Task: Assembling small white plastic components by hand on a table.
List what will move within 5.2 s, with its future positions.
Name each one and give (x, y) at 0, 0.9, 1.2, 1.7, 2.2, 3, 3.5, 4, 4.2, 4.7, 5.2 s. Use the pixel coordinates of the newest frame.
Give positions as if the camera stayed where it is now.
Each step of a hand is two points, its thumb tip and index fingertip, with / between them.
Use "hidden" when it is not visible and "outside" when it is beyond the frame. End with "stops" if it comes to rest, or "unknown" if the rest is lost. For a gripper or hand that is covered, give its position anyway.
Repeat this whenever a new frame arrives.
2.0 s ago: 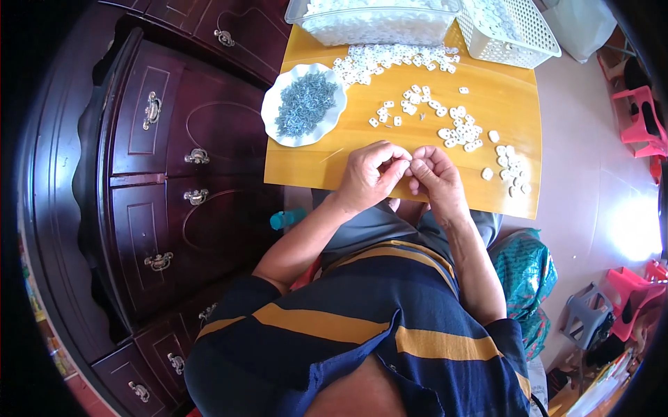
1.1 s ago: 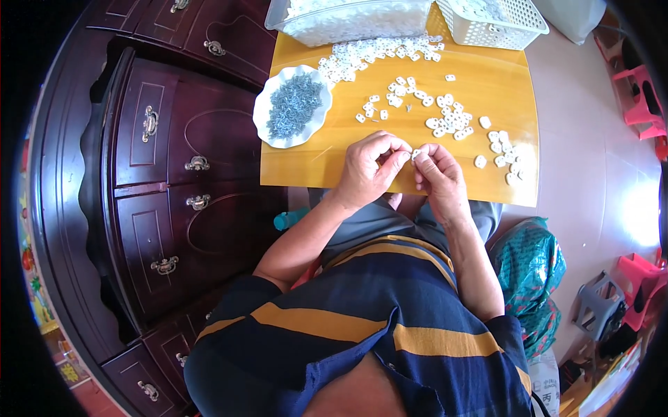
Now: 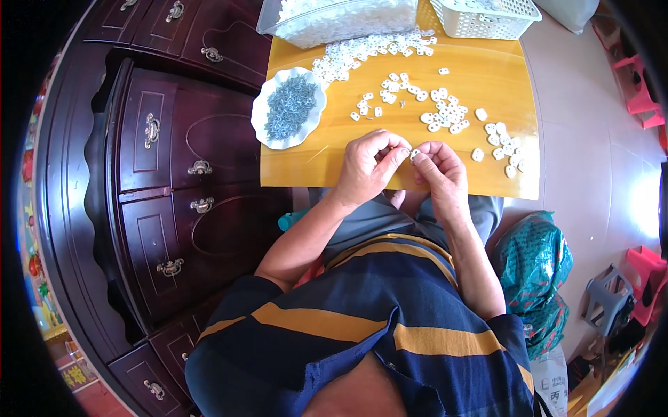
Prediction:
small white plastic base piece: (414, 153) (416, 155) (432, 149) (431, 146) (432, 146) (446, 141) (427, 179) (420, 233) (422, 237) (439, 253) (424, 268)
white two-hole plastic cover: (422, 96) (422, 96) (422, 96) (423, 94) (424, 93) (408, 157) (395, 204) (397, 226) (403, 232) (403, 251) (405, 265)
tiny metal pin: (409, 150) (413, 154) (428, 146) (429, 143) (429, 143) hidden hidden hidden hidden hidden (419, 266)
left hand: (404, 149)/(403, 149) (409, 153)/(407, 152) (408, 125)/(410, 117) (422, 99)/(420, 95) (422, 99)/(419, 96) (437, 191)/(439, 187) (396, 211)/(403, 201) (398, 235)/(401, 221) (403, 242)/(406, 227) (403, 258)/(409, 246) (405, 274)/(411, 260)
right hand: (418, 155)/(417, 152) (418, 157)/(418, 155) (434, 150)/(434, 147) (436, 147)/(436, 144) (435, 148)/(436, 143) (450, 144)/(447, 144) (432, 180)/(431, 179) (424, 235)/(424, 232) (427, 240)/(428, 237) (444, 254)/(443, 252) (429, 271)/(429, 265)

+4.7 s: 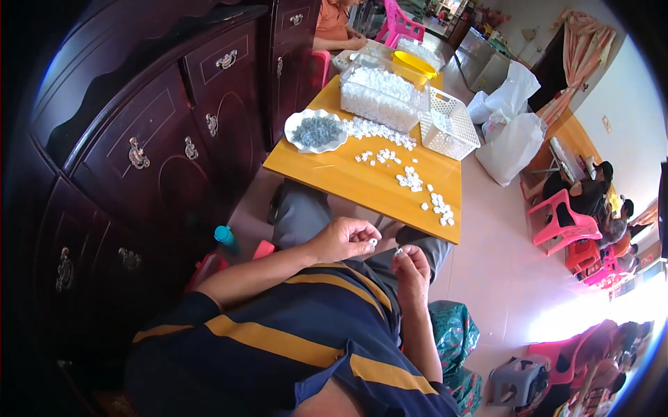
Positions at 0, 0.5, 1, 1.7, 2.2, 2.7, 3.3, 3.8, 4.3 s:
small white plastic base piece: (398, 251) (392, 250) (384, 252) (380, 252) (378, 254) (374, 254) (377, 249) (376, 249) hidden
left hand: (372, 246)/(378, 238) (378, 251)/(384, 241) (375, 252)/(383, 241) (373, 255)/(380, 244) (372, 257)/(379, 247) (370, 260)/(380, 249) (374, 256)/(380, 243) (375, 256)/(379, 244) (379, 256)/(380, 247)
right hand: (402, 251)/(401, 251) (396, 252)/(396, 249) (388, 253)/(386, 250) (382, 254)/(381, 252) (379, 254)/(378, 252) (377, 254)/(370, 255) (388, 246)/(377, 246) stops

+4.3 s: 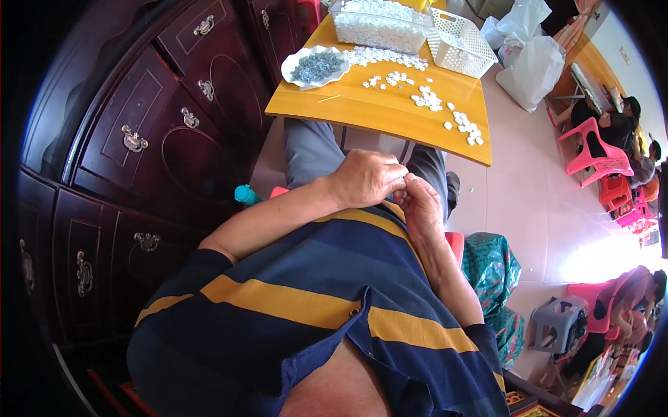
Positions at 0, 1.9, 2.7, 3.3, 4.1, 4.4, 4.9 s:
small white plastic base piece: hidden hidden hidden (390, 87) (391, 105) stops
left hand: (403, 184)/(403, 174) (373, 96)/(374, 91) (370, 111)/(369, 108) (366, 113)/(367, 108) (376, 108)/(377, 99) (379, 104)/(381, 93) (383, 101)/(387, 89)
right hand: (411, 176)/(401, 177) (456, 143)/(454, 152) (437, 112)/(439, 112) (384, 97)/(388, 98) (392, 109)/(391, 103) stops

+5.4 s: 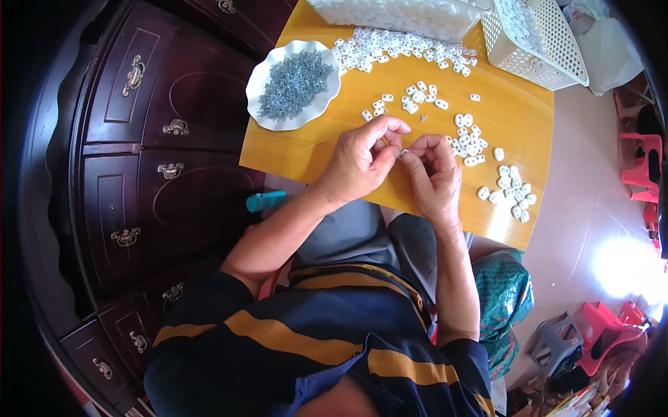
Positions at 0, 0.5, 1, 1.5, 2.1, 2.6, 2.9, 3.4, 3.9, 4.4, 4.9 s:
small white plastic base piece: (403, 152) (411, 147) (412, 145) (416, 146) (422, 193) (420, 193) (417, 196) (414, 196) stops
white two-hole plastic cover: (441, 104) (441, 104) (440, 102) (400, 102) (388, 157) (404, 177) (407, 182) (407, 185) (406, 187) (407, 192) (408, 195)
tiny metal pin: (400, 149) (408, 144) (410, 143) (414, 144) (420, 189) (417, 190) (414, 192) (411, 193) hidden hidden hidden
left hand: (394, 148)/(403, 131) (412, 112)/(418, 101) (441, 105)/(438, 99) (398, 101)/(399, 97) (389, 158)/(387, 159) (402, 183)/(408, 174) (403, 188)/(411, 175) (403, 191)/(411, 178) (403, 194)/(410, 180) (405, 201)/(411, 186) (406, 204)/(415, 191)
right hand: (406, 155)/(414, 149) (415, 150)/(424, 146) (415, 149)/(423, 145) (418, 148)/(425, 146) (426, 194)/(432, 193) (425, 195)/(429, 193) (420, 197)/(427, 194) (417, 197)/(424, 196) (417, 198)/(424, 195) (414, 199)/(421, 195) (415, 196)/(411, 189)

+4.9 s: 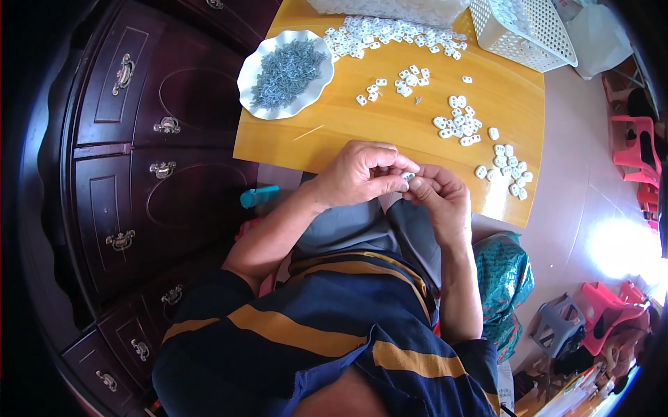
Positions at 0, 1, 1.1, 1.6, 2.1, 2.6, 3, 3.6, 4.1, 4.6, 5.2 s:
small white plastic base piece: (409, 177) (410, 174) (410, 174) (418, 177) (465, 180) (505, 185) (504, 180) hidden hidden hidden hidden
white two-hole plastic cover: (407, 176) (409, 173) (409, 173) (417, 177) (465, 180) (505, 185) (504, 180) hidden hidden hidden hidden
left hand: (406, 185)/(414, 172) (412, 183)/(420, 159) (412, 184)/(422, 160) (421, 185)/(428, 166) (409, 149)/(408, 119) (387, 118)/(384, 93) (395, 158)/(398, 128) (386, 196)/(392, 175) (380, 195)/(386, 189) (383, 195)/(384, 190) (383, 183)/(381, 180)
right hand: (414, 177)/(409, 171) (426, 166)/(409, 176) (426, 166)/(408, 178) (432, 173)/(415, 182) (477, 177)/(462, 184) (512, 182)/(509, 193) (511, 177)/(512, 188) (454, 151)/(453, 141) (463, 143)/(462, 132) (460, 141)/(463, 137) (458, 146)/(462, 147)

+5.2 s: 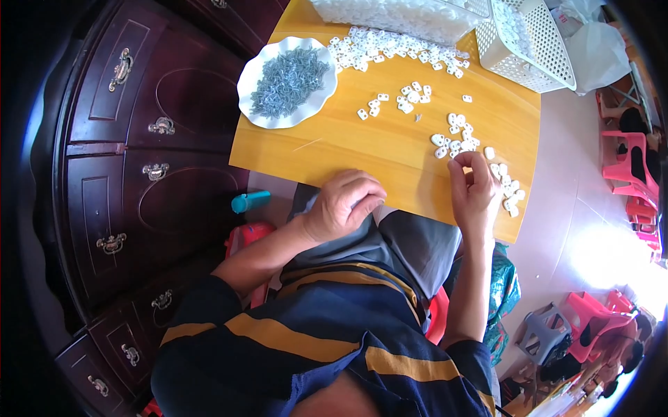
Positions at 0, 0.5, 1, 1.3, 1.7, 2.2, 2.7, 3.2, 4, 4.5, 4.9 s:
small white plastic base piece: (453, 160) (406, 189) (414, 192) (415, 194) (412, 195) (410, 195) (423, 194) (448, 189) (446, 189) (437, 189) (434, 190)
white two-hole plastic cover: (440, 152) (440, 152) (440, 152) (440, 152) (440, 152) (440, 152) (440, 152) (443, 153) (428, 175) (427, 180) (427, 182)
tiny metal pin: hidden hidden hidden (408, 193) (408, 192) (408, 194) (420, 193) (445, 189) (443, 189) (434, 188) (431, 188)
left hand: (380, 198)/(379, 196) (399, 196)/(397, 192) (401, 191)/(403, 189) (403, 189)/(404, 180) (402, 189)/(403, 174) (403, 191)/(405, 175) (410, 189)/(415, 172) (439, 160)/(441, 150) (425, 176)/(428, 169) (420, 184)/(430, 174) (419, 186)/(429, 176)
right hand: (455, 164)/(458, 166) (408, 194)/(408, 187) (418, 195)/(415, 185) (419, 196)/(417, 189) (416, 197)/(415, 191) (413, 198)/(411, 192) (426, 196)/(426, 190) (453, 193)/(453, 184) (451, 192)/(451, 184) (442, 192)/(441, 183) (437, 193)/(437, 184)

